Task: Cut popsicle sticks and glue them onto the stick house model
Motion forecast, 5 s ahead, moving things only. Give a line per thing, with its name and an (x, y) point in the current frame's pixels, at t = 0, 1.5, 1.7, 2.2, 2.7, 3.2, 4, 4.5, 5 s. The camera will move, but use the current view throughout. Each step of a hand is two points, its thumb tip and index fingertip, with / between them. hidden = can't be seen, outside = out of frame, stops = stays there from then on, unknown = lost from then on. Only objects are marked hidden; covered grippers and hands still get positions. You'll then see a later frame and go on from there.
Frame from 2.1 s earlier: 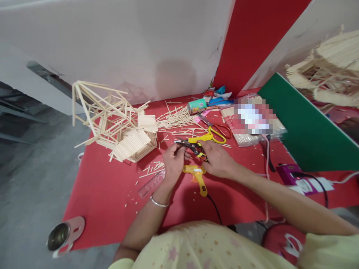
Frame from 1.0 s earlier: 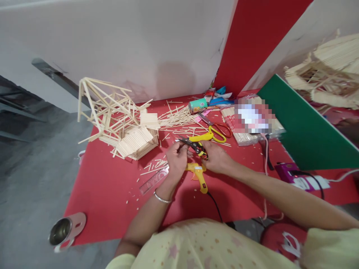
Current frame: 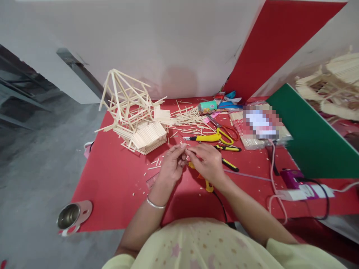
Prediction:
yellow hot glue gun: (206, 179) (185, 120) (178, 116) (173, 113) (172, 113) (173, 114) (175, 120) (175, 123) (170, 116)
short wooden stick piece: (186, 147) (166, 137) (167, 136) (167, 136) (168, 136) (167, 136) (169, 137) stops
left hand: (187, 146)/(183, 149) (169, 141)/(169, 141) (169, 140)/(170, 140) (169, 139)/(169, 140) (170, 139)/(170, 140) (169, 139)/(169, 140) (171, 140)/(171, 142) stops
right hand: (189, 152)/(186, 151) (184, 130)/(197, 123) (183, 124)/(193, 115) (181, 121)/(189, 112) (182, 120)/(190, 112) (184, 121)/(191, 113) (189, 127)/(195, 119) (191, 129)/(196, 124) (187, 122)/(193, 116)

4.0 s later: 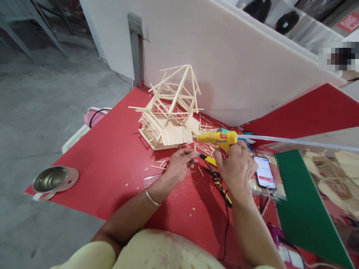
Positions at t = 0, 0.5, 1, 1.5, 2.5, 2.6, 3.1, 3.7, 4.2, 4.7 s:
yellow hot glue gun: (220, 139) (221, 143) (221, 134) (229, 137) (219, 193) stops
short wooden stick piece: (195, 148) (195, 148) (195, 149) (194, 148) (197, 153) (199, 153) (199, 143) (194, 139) stops
left hand: (199, 153)/(193, 152) (199, 154)/(193, 154) (198, 154)/(193, 154) (197, 154)/(192, 154) (202, 160)/(196, 158) (202, 158)/(197, 157) (199, 147)/(196, 148) (194, 137)/(192, 136) stops
right hand: (220, 148)/(227, 144) (221, 151)/(228, 149) (221, 143)/(227, 141) (225, 147)/(235, 146) (208, 179)/(208, 172) (202, 166)/(203, 159) (202, 153)/(203, 149) (198, 145)/(197, 142) stops

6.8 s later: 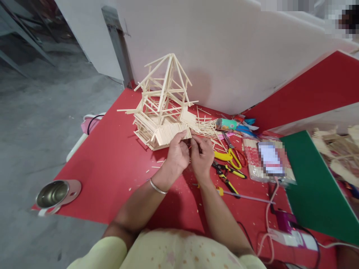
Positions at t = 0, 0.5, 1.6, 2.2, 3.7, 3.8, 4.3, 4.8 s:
left hand: (187, 132)/(188, 131) (186, 133)/(188, 131) (187, 131)/(187, 132) (187, 132)/(187, 132) (192, 144)/(194, 144) (194, 150)/(192, 151) (183, 166)/(174, 169) (178, 164)/(172, 163)
right hand: (194, 141)/(191, 136) (194, 141)/(191, 136) (194, 142)/(192, 133) (191, 144)/(191, 131) (220, 161)/(221, 148) (228, 165)/(228, 154) (218, 177)/(215, 178) (202, 155)/(200, 155)

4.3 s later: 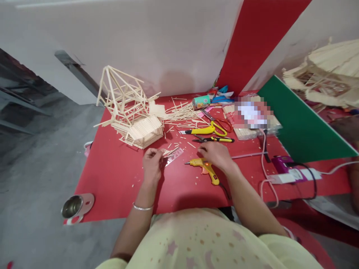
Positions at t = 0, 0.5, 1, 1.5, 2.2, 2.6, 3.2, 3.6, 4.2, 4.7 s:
short wooden stick piece: hidden hidden (179, 139) (166, 148) (143, 148) (138, 149) (176, 147) (170, 148) (135, 146) (129, 139)
left hand: (164, 150)/(158, 155) (159, 150)/(155, 151) (160, 149)/(158, 150) (168, 151)/(166, 150) (144, 149)/(147, 151) (141, 150)/(141, 149) (179, 149)/(177, 150) (172, 149)/(170, 151) (134, 144)/(137, 147) (130, 140)/(133, 145)
right hand: (201, 149)/(201, 151) (184, 137)/(184, 137) (182, 140)/(181, 141) (171, 152)/(171, 156) (151, 156)/(146, 149) (149, 158)/(143, 154) (217, 153)/(216, 136) (217, 153)/(214, 136) (152, 152)/(147, 149) (138, 148)/(132, 143)

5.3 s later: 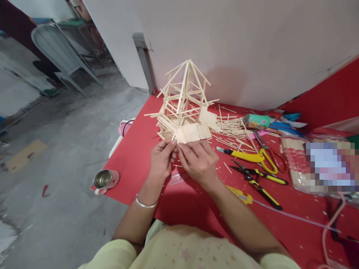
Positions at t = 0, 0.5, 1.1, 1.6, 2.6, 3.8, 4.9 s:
yellow utility knife: (244, 156) (244, 156) (244, 156) (244, 156) (244, 156) (247, 178) (268, 157)
short wooden stick piece: (174, 138) (174, 137) (174, 137) (174, 138) (225, 174) (218, 168) (223, 174)
left hand: (177, 141)/(175, 145) (177, 141)/(175, 145) (177, 141)/(175, 145) (177, 143)/(175, 146) (228, 180)/(221, 174) (226, 169)/(222, 166) (226, 180)/(220, 178)
right hand: (182, 152)/(178, 145) (182, 151)/(179, 143) (182, 151)/(179, 143) (182, 152)/(177, 144) (259, 184)/(264, 171) (243, 184)/(243, 172) (266, 161)/(271, 159)

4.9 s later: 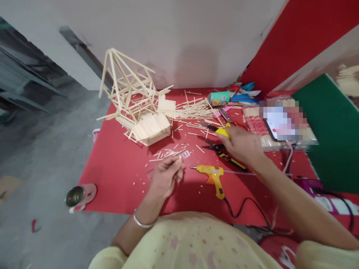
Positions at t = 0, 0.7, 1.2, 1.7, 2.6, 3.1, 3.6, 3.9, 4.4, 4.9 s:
yellow hot glue gun: (213, 175) (212, 175) (214, 174) (175, 131) (157, 121) (158, 120) (159, 123) (158, 121) (160, 123) (164, 128)
yellow utility knife: (222, 132) (211, 145) (211, 145) (211, 145) (211, 145) (211, 145) (211, 145) (211, 145) (211, 145) hidden
short wooden stick piece: (181, 158) (174, 157) (151, 162) (131, 152) (131, 145) stops
left hand: (182, 162)/(181, 162) (175, 161)/(175, 161) (153, 167)/(154, 163) (132, 159)/(139, 157) (132, 149)/(138, 151) stops
right hand: (223, 135)/(230, 132) (218, 188)/(222, 183) (215, 185)/(220, 182) (171, 151)/(180, 146) (158, 131)/(166, 120) (159, 131)/(167, 121) (161, 133)/(169, 124) (160, 132)/(168, 121) (161, 133)/(169, 124) (166, 138)/(173, 129)

